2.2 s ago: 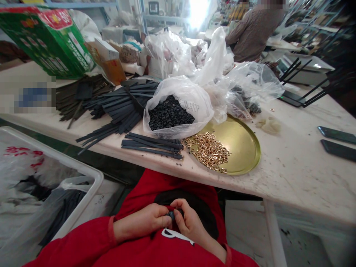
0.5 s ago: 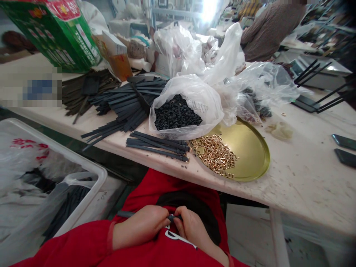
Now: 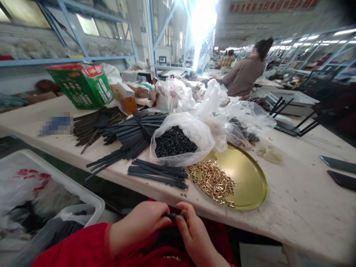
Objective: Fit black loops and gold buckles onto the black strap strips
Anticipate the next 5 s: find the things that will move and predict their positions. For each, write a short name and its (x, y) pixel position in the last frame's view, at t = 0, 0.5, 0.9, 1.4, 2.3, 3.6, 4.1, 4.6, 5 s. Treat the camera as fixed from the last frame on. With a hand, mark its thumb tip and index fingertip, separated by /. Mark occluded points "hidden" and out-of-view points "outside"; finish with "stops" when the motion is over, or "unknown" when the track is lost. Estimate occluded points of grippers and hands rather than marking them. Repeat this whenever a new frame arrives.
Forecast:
black strap strip: (171, 217) (165, 162) (160, 162) stops
black strap strip: hidden hidden hidden (139, 168) (158, 178) (179, 195) (180, 203) (154, 226) (157, 230)
small black loop: hidden hidden hidden hidden hidden (187, 194) (184, 202) (191, 198) (192, 202)
left hand: (167, 216)/(164, 218) (152, 150)/(152, 151) (132, 142)/(133, 142) (142, 158)/(141, 160) (168, 166)/(171, 169) (178, 197)/(177, 207) (179, 205)/(179, 216) (164, 216)/(175, 214) (166, 225)/(174, 227)
right hand: (180, 217)/(176, 209) (183, 170)/(185, 164) (180, 178)/(180, 173) (173, 194)/(171, 186) (189, 144)/(187, 146) (188, 196)/(189, 193) (185, 201)/(185, 198) (192, 196)/(192, 196) (191, 199)/(193, 200)

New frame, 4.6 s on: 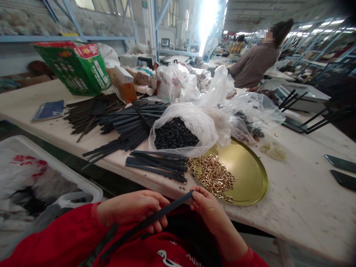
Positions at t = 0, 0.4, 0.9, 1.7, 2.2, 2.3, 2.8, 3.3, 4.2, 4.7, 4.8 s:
black strap strip: (150, 221) (154, 225) (170, 209) (173, 224) (182, 239) (183, 237) (184, 202) (177, 189) (177, 188) (181, 198) (180, 201)
small black loop: (191, 194) (191, 197) (182, 204) hidden hidden hidden hidden hidden hidden hidden hidden
left hand: (162, 212)/(173, 210) (163, 222)/(171, 223) (173, 206)/(167, 219) (170, 220)/(169, 228) (177, 230)/(176, 240) (178, 230)/(176, 240) (180, 208)/(179, 189) (178, 193)/(179, 195) (184, 191)/(182, 196) (179, 204)/(180, 211) (179, 205)/(180, 213)
right hand: (191, 192)/(192, 191) (191, 194)/(192, 195) (184, 203)/(184, 200) (173, 218)/(174, 214) (178, 229)/(178, 225) (179, 229)/(179, 224) (177, 207)/(180, 205) (209, 168)/(208, 171) (181, 196)/(184, 196) (191, 196)/(190, 191) (189, 198)/(188, 194)

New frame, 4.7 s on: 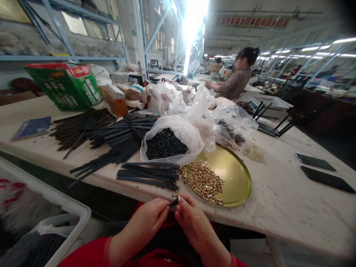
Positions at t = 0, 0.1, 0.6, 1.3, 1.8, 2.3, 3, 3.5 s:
black strap strip: (172, 204) (171, 207) (167, 213) (172, 214) (163, 186) (160, 174) (160, 185) (163, 194)
gold buckle: (179, 200) (176, 201) (172, 206) (168, 214) (172, 181) hidden hidden hidden
left hand: (170, 209)/(172, 217) (170, 211)/(172, 220) (170, 218)/(168, 226) (169, 219)/(164, 225) (164, 186)/(163, 191) (158, 174)/(157, 179) (161, 186)/(160, 191) (165, 194)/(165, 198)
right hand: (180, 200)/(180, 197) (178, 202)/(179, 199) (173, 209)/(176, 213) (169, 218)/(174, 221) (178, 154)/(177, 157) (175, 148)/(173, 148) (172, 180)/(174, 180) (173, 188)/(174, 191)

